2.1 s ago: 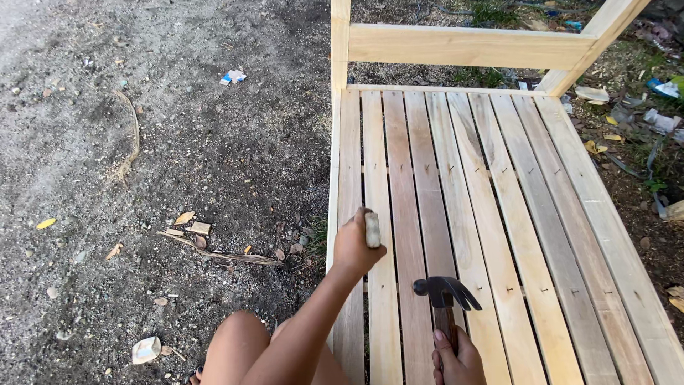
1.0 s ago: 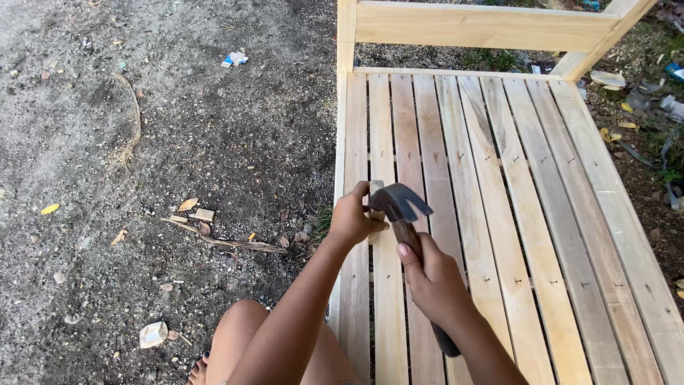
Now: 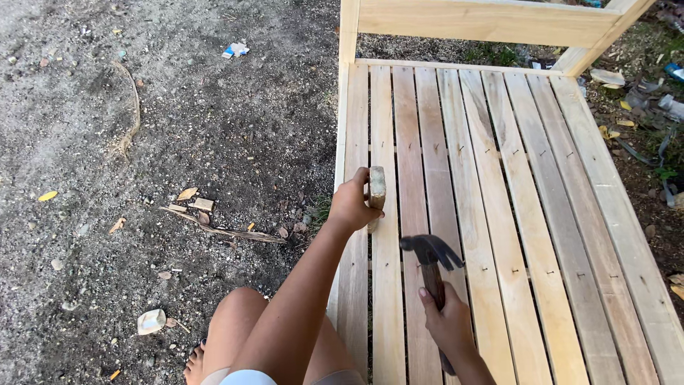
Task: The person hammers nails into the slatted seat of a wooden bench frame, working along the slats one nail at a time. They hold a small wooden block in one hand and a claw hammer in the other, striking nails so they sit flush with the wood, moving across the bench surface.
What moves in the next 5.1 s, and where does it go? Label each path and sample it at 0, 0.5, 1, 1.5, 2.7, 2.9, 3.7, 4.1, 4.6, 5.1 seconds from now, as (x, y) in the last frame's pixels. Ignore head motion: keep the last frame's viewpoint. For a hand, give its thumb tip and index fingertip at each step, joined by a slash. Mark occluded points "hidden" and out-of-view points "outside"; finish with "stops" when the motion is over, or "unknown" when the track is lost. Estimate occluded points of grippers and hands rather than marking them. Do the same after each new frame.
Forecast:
claw hammer: (431, 273) (413, 214) (422, 216) (420, 284) (448, 303) (462, 311) (457, 286) (462, 279) (471, 241) (474, 243)
wedge-shaped wooden block: (376, 190) (380, 196) (383, 191) (383, 192) (377, 188) (367, 186) (373, 219) (410, 225) (405, 211) (411, 216)
left hand: (383, 218)/(373, 176) (388, 220)/(378, 176) (389, 220)/(379, 177) (388, 220)/(379, 178) (393, 211)/(369, 173) (379, 204)/(365, 178) (382, 224)/(366, 202) (417, 246)/(405, 206) stops
right hand: (421, 290)/(429, 293) (410, 230)/(422, 237) (417, 231)/(427, 238) (412, 293)/(421, 283) (440, 320)/(448, 325) (452, 324)/(456, 334) (449, 297)/(457, 312) (457, 287)/(463, 299) (469, 264)/(478, 265) (464, 269)/(477, 260)

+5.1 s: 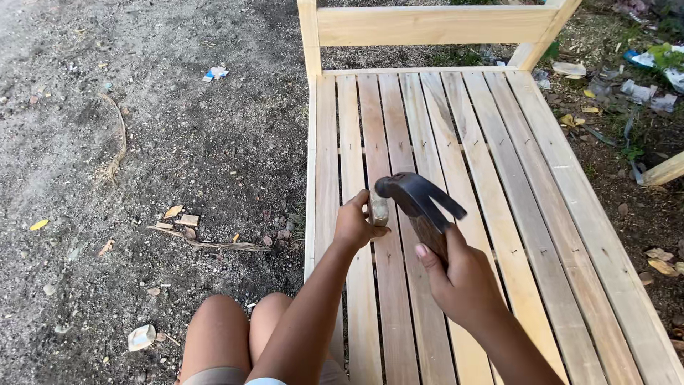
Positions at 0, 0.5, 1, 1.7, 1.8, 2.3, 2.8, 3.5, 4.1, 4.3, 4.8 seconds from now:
claw hammer: (425, 225) (440, 250) (413, 240) (420, 262) (446, 242) (431, 260) (410, 274) (461, 305) (455, 286) stops
wedge-shaped wooden block: (378, 210) (377, 207) (376, 208) (380, 211) (380, 210) (379, 212) (378, 214) (374, 234) (361, 234) (380, 229) (389, 235)
left hand: (388, 234)/(377, 200) (386, 236)/(374, 200) (387, 237)/(375, 200) (388, 236)/(374, 200) (388, 237)/(374, 201) (387, 240)/(374, 202) (387, 239)/(375, 205) (383, 247)/(372, 219) (379, 243)/(365, 220) (388, 233)/(381, 208) (404, 246)/(391, 219)
right hand: (417, 249)/(431, 241) (431, 263)/(438, 271) (411, 258)/(425, 258) (417, 274)/(426, 276) (434, 265)/(439, 267) (412, 279)/(421, 283) (405, 285)/(418, 282) (453, 320)/(467, 328) (453, 301)/(467, 310) stops

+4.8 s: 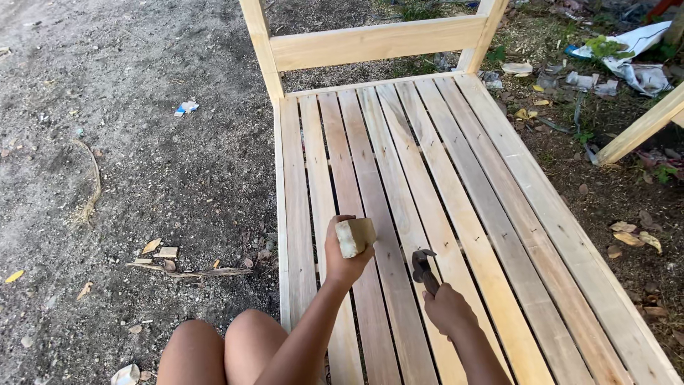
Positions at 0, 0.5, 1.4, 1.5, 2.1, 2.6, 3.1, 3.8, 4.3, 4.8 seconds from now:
claw hammer: (429, 279) (431, 283) (412, 248) (417, 237) (448, 257) (430, 293) (411, 249) (472, 251) (464, 249) (406, 277)
wedge-shaped wooden block: (354, 236) (355, 232) (379, 213) (378, 215) (378, 217) (373, 221) (373, 223) (375, 223) stops
left hand: (369, 245)/(354, 221) (375, 248)/(359, 219) (390, 235)/(375, 203) (389, 236)/(373, 204) (385, 243)/(371, 209) (381, 245)/(368, 213) (382, 246)/(368, 211) (382, 247)/(369, 216) (384, 248)/(371, 215) (383, 245)/(372, 205)
right hand: (424, 293)/(437, 303) (425, 291)/(437, 304) (411, 259)/(427, 256) (414, 255)/(430, 256) (439, 271)/(445, 284) (427, 305)/(432, 307) (415, 273)/(414, 280) (450, 282)/(448, 281) (442, 275)/(440, 276) (404, 288)/(414, 297)

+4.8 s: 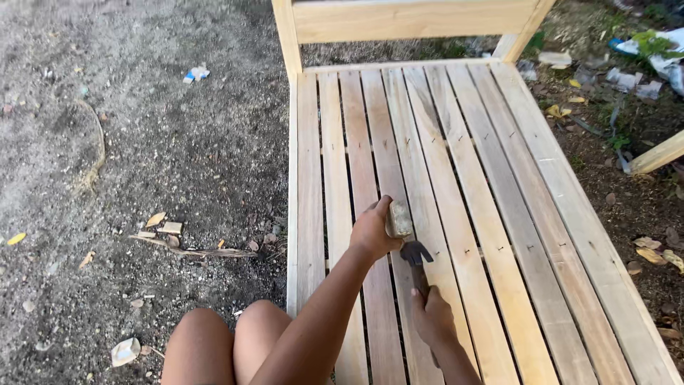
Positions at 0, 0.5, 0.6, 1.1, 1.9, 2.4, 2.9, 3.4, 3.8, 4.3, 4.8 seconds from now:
claw hammer: (419, 276) (459, 309) (460, 308) (469, 284) (474, 275) (491, 243) (497, 246) (497, 247) (517, 255) (487, 257) (462, 270)
wedge-shaped wooden block: (400, 219) (403, 284) (400, 280) (409, 184) (426, 215) (434, 214) stops
left hand: (400, 243)/(392, 200) (409, 304)/(408, 270) (408, 300)/(402, 265) (429, 199)/(415, 164) (441, 238)/(425, 203) (448, 235)/(436, 201) (448, 241)/(434, 207) stops
right hand: (416, 287)/(425, 297) (449, 325)/(457, 333) (453, 324)/(460, 333) (466, 295)/(471, 315) (470, 283)/(471, 302) (492, 265)/(498, 277) (495, 269)/(504, 282) (489, 270)/(495, 281) (509, 271)/(504, 284) (487, 277)/(489, 286) (459, 280)/(461, 291)

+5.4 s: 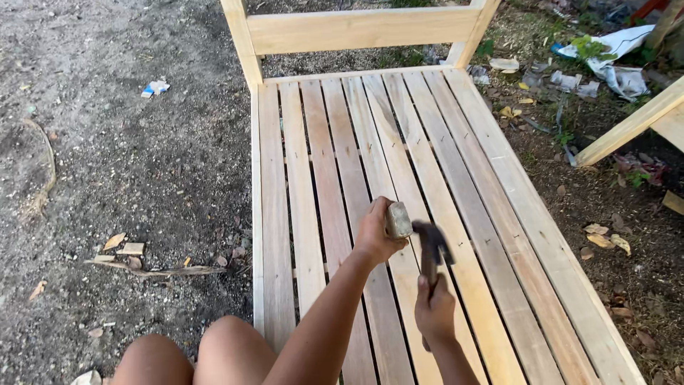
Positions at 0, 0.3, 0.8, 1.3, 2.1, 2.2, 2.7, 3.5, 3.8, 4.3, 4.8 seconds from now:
claw hammer: (430, 260) (417, 270) (493, 311) (511, 323) (512, 315) (506, 310) (503, 305) (503, 311) (502, 298) (474, 240) (497, 239)
wedge-shaped wooden block: (398, 220) (399, 216) (382, 202) (380, 202) (391, 230) (391, 229) (379, 198) (410, 203) (432, 208) (424, 208) (432, 211)
left hand: (406, 241)/(394, 209) (405, 239)/(391, 204) (400, 222)/(378, 192) (399, 218)/(376, 182) (401, 246)/(391, 213) (401, 245)/(391, 211) (389, 211)/(374, 180) (432, 225)/(411, 192) (443, 234)/(428, 196) (436, 235)/(422, 197) (439, 237)/(424, 201)
right hand: (420, 274)/(426, 283) (414, 277)/(421, 289) (483, 326)/(507, 336) (501, 343)/(531, 334) (499, 339)/(523, 327) (496, 331)/(521, 319) (490, 321)/(515, 312) (490, 328)/(516, 323) (491, 309)/(510, 314) (481, 253)/(479, 264) (491, 262)/(487, 270)

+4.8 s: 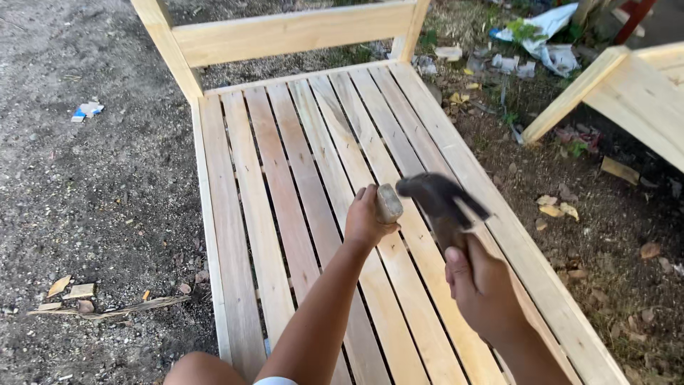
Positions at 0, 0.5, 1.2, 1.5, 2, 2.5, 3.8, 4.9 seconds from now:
claw hammer: (447, 227) (467, 238) (454, 285) (454, 285) (454, 284) (419, 236) (433, 241) (453, 275)
wedge-shaped wooden block: (388, 204) (382, 205) (365, 205) (358, 205) (359, 207) (366, 203) (379, 202) (386, 241)
left hand: (398, 229)/(379, 196) (390, 230)/(374, 196) (376, 228)/(361, 195) (372, 228)/(356, 191) (373, 229)/(354, 189) (377, 229)/(355, 184) (385, 229)/(367, 188) (394, 241)/(379, 218)
right hand: (443, 250)/(441, 257) (458, 259)/(461, 269) (448, 303)/(460, 297) (448, 306)/(458, 302) (446, 300)/(457, 300) (427, 258)/(438, 254) (422, 267)/(433, 263) (439, 290)/(451, 294)

